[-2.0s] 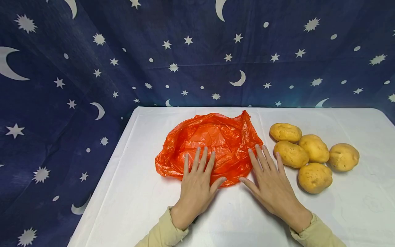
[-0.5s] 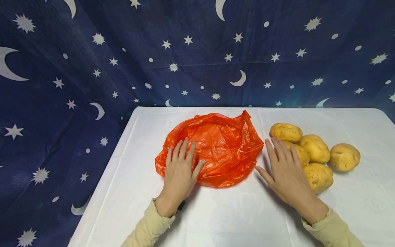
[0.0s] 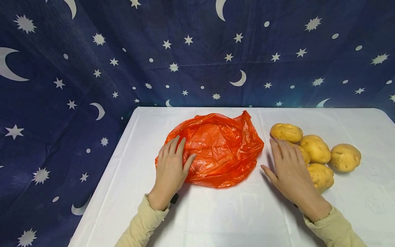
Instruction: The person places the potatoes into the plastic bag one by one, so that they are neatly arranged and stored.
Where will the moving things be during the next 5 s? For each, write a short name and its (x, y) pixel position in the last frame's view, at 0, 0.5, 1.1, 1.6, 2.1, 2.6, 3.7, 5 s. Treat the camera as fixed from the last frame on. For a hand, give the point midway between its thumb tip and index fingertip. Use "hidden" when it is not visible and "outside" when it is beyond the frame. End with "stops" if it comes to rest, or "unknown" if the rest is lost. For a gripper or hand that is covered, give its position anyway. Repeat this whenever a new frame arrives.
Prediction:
yellow potato: (299, 152) (299, 152) (299, 152) (299, 152) (292, 155) (292, 155) (290, 151) (271, 137)
left hand: (191, 147) (182, 143) (176, 143) (175, 142) (174, 144) (174, 146) stops
right hand: (269, 155) (273, 154) (278, 153) (281, 153) (286, 152) (287, 151) (284, 149) (267, 135)

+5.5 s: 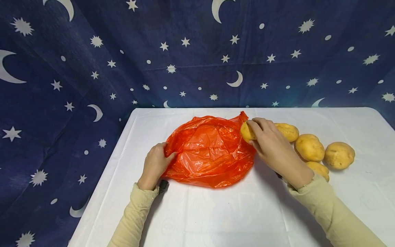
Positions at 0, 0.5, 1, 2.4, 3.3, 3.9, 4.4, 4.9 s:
yellow potato: (254, 132) (240, 131) (230, 131) (211, 136) (208, 134) (205, 130) stops
right hand: (250, 132) (239, 132) (227, 131) (207, 138) (204, 135) (201, 130) stops

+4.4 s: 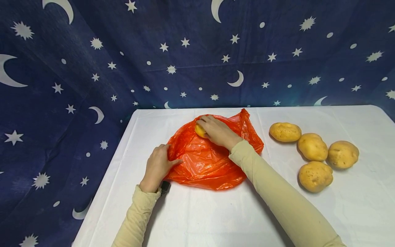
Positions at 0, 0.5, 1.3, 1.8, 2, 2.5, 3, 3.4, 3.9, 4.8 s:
right hand: (200, 129) (201, 130) (210, 130) (218, 129) (220, 128) (230, 127) (241, 126) (248, 125) (258, 125) (272, 128)

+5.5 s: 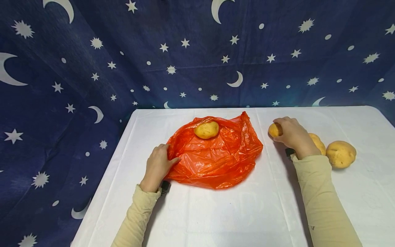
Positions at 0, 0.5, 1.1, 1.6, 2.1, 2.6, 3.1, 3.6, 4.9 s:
yellow potato: (283, 132) (283, 131) (280, 127) (274, 123) (267, 122) (257, 122) (250, 123) (240, 127) (220, 134)
right hand: (277, 131) (277, 131) (273, 126) (268, 122) (261, 121) (252, 121) (244, 123) (235, 127) (214, 136)

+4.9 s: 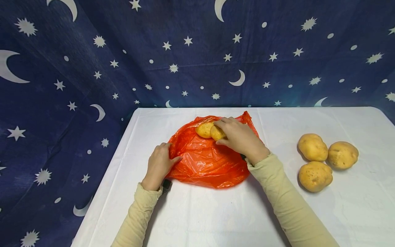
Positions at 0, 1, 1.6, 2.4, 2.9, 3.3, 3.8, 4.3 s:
yellow potato: (223, 133) (207, 139) (199, 142) (194, 140) stops
right hand: (216, 135) (201, 140) (193, 144) (187, 142) (186, 141) (185, 140) (185, 141) (190, 140)

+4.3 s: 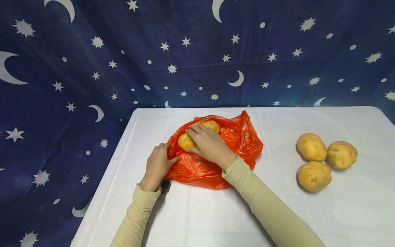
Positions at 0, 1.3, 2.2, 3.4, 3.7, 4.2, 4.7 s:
right hand: (188, 141) (205, 142) (223, 145) (253, 149) (259, 149) (275, 153) (288, 156)

